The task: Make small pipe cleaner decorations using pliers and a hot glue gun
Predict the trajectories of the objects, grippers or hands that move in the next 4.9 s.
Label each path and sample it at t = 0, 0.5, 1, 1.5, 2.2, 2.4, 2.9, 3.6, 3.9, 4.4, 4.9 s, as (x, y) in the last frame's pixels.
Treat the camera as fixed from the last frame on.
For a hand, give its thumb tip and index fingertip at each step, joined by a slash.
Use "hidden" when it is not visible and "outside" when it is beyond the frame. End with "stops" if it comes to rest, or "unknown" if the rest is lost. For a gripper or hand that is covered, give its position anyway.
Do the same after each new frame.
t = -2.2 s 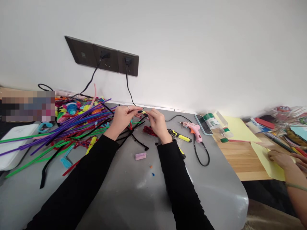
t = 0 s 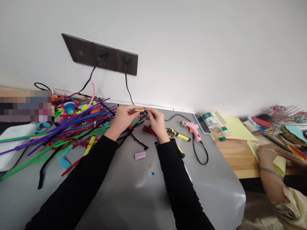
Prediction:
left hand: (143, 112)/(143, 110) (140, 111)/(142, 113) (143, 111)/(142, 110) (145, 113)/(142, 113) (141, 111)/(141, 111) (140, 111)/(141, 110) (142, 112)/(143, 112) (136, 108)/(138, 108) (136, 109)/(137, 107) (136, 110)/(136, 113) (138, 109)/(139, 110)
right hand: (146, 111)/(142, 110) (148, 113)/(143, 116) (146, 110)/(145, 108) (146, 110)/(147, 108) (146, 110)/(147, 109) (146, 109)/(148, 110) (146, 109)/(147, 109) (146, 110)/(148, 110) (143, 111)/(144, 110) (144, 111)/(144, 111) (149, 108)/(149, 109)

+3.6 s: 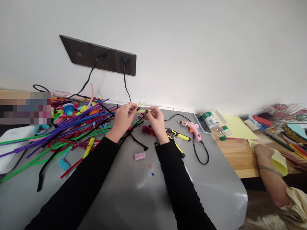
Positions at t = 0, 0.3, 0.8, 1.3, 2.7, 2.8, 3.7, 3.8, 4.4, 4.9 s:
right hand: (145, 111)/(147, 110) (143, 112)/(143, 111) (143, 111)/(143, 111) (148, 108)/(148, 109) (142, 113)/(138, 112) (142, 114)/(137, 111) (143, 113)/(139, 113) (143, 113)/(139, 111) (145, 113)/(140, 114) (140, 115)/(137, 113)

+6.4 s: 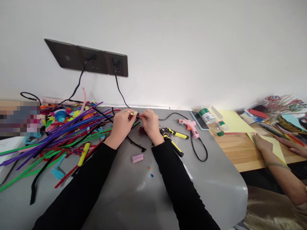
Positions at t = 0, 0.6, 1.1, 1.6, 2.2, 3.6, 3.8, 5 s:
short pale yellow pipe cleaner: (135, 114) (133, 112) (132, 111) (132, 110) (136, 114) (136, 120) stops
pink hot glue gun: (189, 125) (189, 125) (189, 125) (189, 125) (189, 125) (188, 107) (166, 104) (154, 111)
left hand: (135, 113)/(135, 116) (128, 110)/(130, 112) (127, 110)/(127, 111) (127, 108)/(128, 109) (132, 114)/(135, 113) (137, 115)/(135, 118) stops
right hand: (139, 114)/(137, 118) (139, 114)/(137, 115) (141, 113)/(139, 115) (144, 113)/(141, 117) (145, 114)/(143, 118) (186, 112)/(192, 108) (167, 110)/(172, 105) (158, 116)/(158, 111)

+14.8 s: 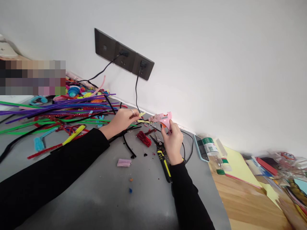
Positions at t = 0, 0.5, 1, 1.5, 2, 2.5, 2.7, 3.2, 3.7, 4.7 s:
pink hot glue gun: (163, 119) (173, 122) (177, 132) stops
long black pipe cleaner: (123, 134) (123, 134) (123, 134) (123, 134) (120, 126) (130, 108) (143, 83) (96, 115) (106, 118) (114, 138)
left hand: (141, 115)/(137, 119) (139, 113)/(135, 115) (147, 117)/(141, 117) (136, 111)/(135, 111) (131, 141)/(131, 147) unknown
right hand: (165, 126)/(167, 121) (172, 127)/(174, 128) (156, 132)/(155, 124) (162, 131)/(160, 128) (165, 129)/(162, 126) (158, 132)/(155, 123) (148, 141)/(152, 119) (150, 150)/(141, 142) (146, 139)/(142, 136) (148, 139)/(142, 136)

